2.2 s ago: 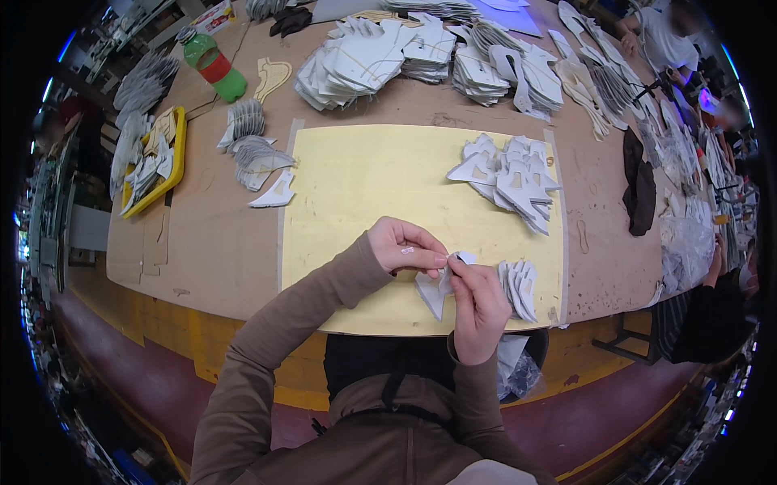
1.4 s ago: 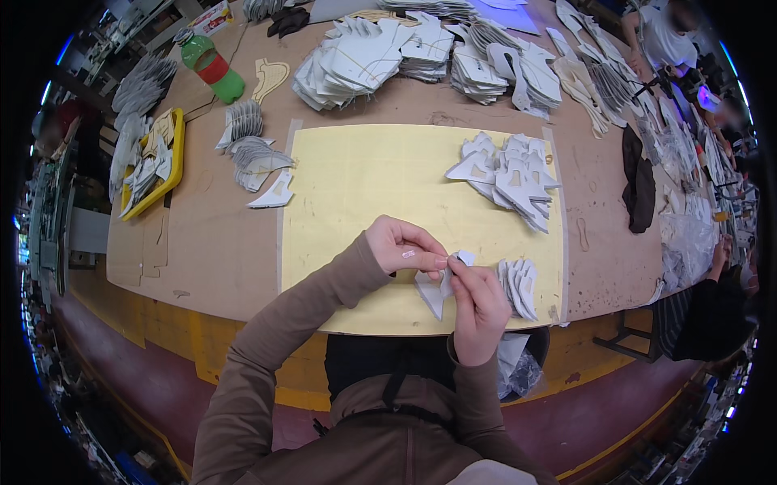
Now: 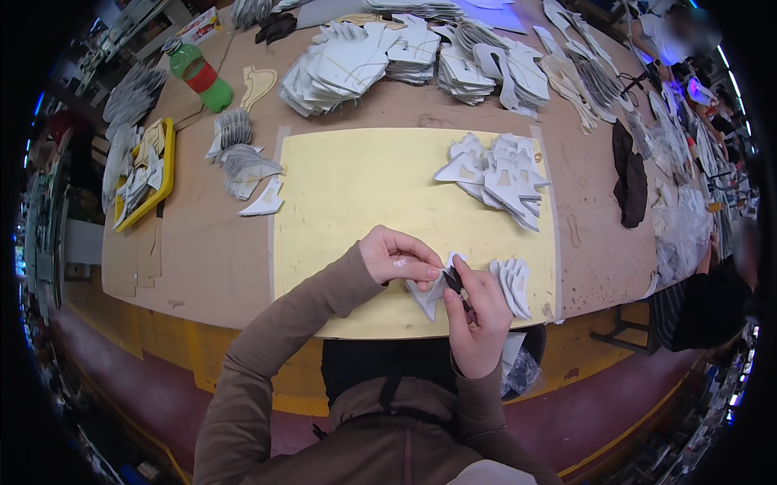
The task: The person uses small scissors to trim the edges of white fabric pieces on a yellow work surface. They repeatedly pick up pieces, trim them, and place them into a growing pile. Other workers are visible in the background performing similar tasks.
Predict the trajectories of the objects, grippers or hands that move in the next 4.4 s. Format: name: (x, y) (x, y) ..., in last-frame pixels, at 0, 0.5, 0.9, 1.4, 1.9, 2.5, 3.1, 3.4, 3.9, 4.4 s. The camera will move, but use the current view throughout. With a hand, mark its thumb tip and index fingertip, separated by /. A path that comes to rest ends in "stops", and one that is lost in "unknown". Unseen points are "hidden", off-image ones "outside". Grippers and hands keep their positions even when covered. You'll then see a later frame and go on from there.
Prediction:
small scissors (thread snips): (454, 281) (456, 288) (459, 289) (458, 291) (458, 289) (476, 305) (468, 313) (466, 313) (447, 319) (542, 306)
white fabric piece: (442, 279) (438, 282) (441, 282) (440, 284) (440, 281) (448, 281) (448, 292) (450, 293) (443, 287) (517, 296)
left hand: (430, 274)/(438, 267) (428, 279)/(438, 272) (428, 280)/(438, 274) (428, 282)/(438, 276) (428, 278)/(438, 271) (436, 281)/(442, 273) (432, 295)/(440, 290) (437, 296)/(442, 288) (436, 278)/(443, 264) (420, 287)/(434, 261)
right hand: (449, 292)/(457, 260) (447, 292)/(454, 267) (444, 292)/(453, 268) (442, 295)/(449, 274) (442, 289)/(452, 265) (446, 290)/(461, 280) (444, 299)/(458, 290) (439, 298)/(460, 288) (425, 306)/(444, 294) (525, 296)/(535, 282)

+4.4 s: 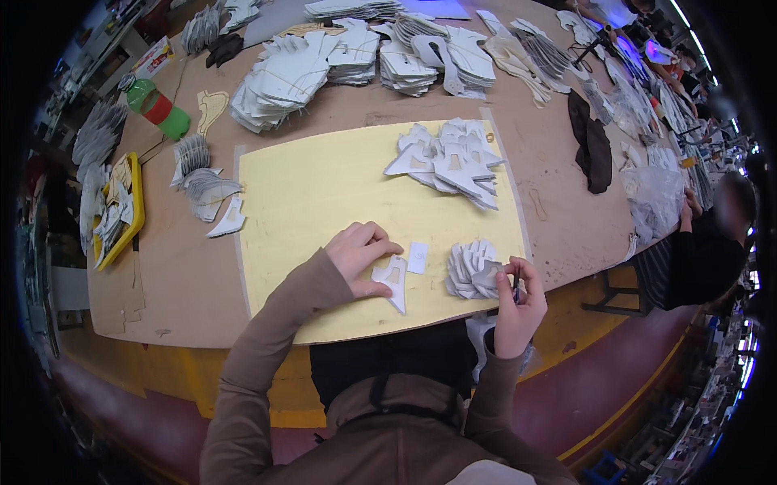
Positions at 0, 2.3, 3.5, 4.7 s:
small scissors (thread snips): (515, 284) (479, 315) (490, 317) (450, 311)
white fabric piece: (392, 281) (474, 314) (469, 313) (450, 297)
left hand: (389, 283)/(397, 254) (451, 301)/(453, 296) (460, 309)/(463, 304) (447, 288)/(445, 281)
right hand: (496, 276)/(504, 261) (469, 322)/(479, 293) (468, 318)/(474, 301) (449, 334)/(443, 307)

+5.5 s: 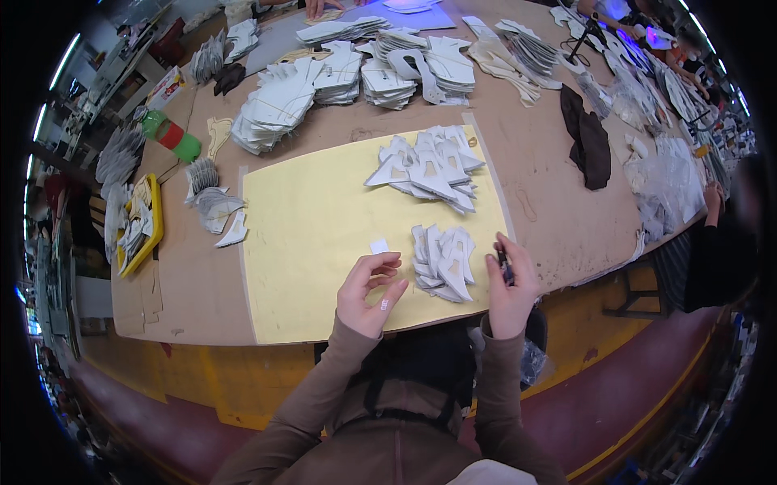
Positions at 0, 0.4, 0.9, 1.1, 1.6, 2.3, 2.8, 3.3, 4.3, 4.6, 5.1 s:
small stack of white fabric pieces: (441, 262) (441, 262) (441, 262) (441, 262) (441, 262) (449, 259) (446, 266) (410, 263) (355, 279) (354, 281) (346, 270)
black waste bin with plastic scraps: (524, 352) (524, 352) (524, 352) (524, 352) (504, 350) (511, 350) stops
left hand: (404, 284)/(396, 257) (448, 336)/(439, 260) (399, 287)/(387, 244) (371, 271)/(363, 240) (409, 272)/(399, 243) (442, 273)/(426, 227) (436, 278)/(424, 231) (415, 282)/(411, 242) (358, 292)/(347, 247) (354, 296)/(348, 255) (359, 281)/(349, 238)
right hand: (490, 261)/(500, 238) (425, 344)/(424, 318) (543, 325)/(541, 309) (546, 329)/(547, 327) (538, 350)/(539, 346) (577, 320)/(578, 315) (500, 298)/(520, 272) (419, 281)/(423, 240) (368, 295)/(360, 249) (368, 298)/(368, 248) (372, 284)/(357, 242)

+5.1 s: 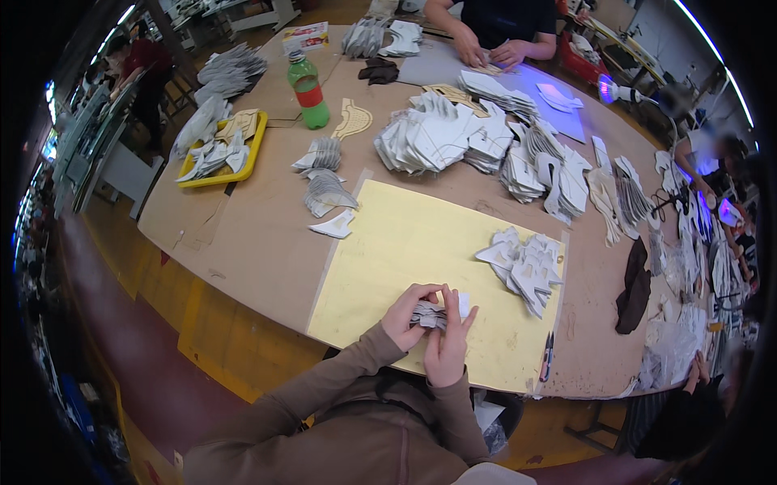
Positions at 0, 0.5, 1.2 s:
right hand: (436, 332)/(444, 295) (438, 330)/(458, 300) (465, 317)/(467, 314)

